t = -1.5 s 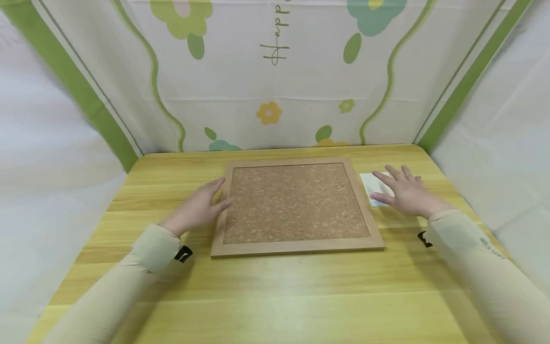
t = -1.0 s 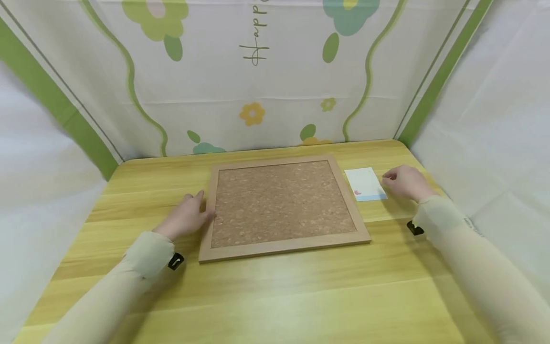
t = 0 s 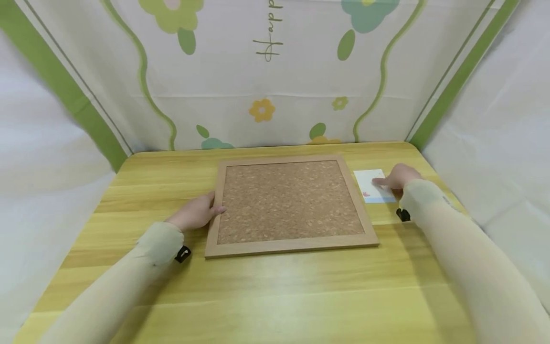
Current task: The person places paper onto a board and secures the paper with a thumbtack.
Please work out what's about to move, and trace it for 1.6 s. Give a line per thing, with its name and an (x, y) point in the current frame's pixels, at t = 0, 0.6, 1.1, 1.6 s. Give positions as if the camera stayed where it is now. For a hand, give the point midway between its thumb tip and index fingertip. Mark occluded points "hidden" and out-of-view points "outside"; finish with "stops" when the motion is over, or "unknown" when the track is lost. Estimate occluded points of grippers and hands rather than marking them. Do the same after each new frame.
white note paper with blue stripe: (375, 186) (371, 188) (387, 168) (373, 157)
right hand: (386, 185) (380, 192) (396, 170) (381, 158)

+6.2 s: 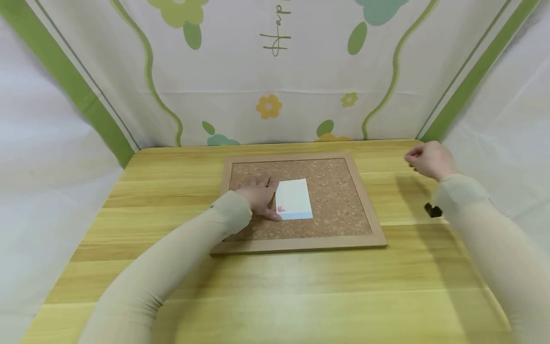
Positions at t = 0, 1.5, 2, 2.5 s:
right hand: (407, 159) (424, 166) (393, 157) unknown

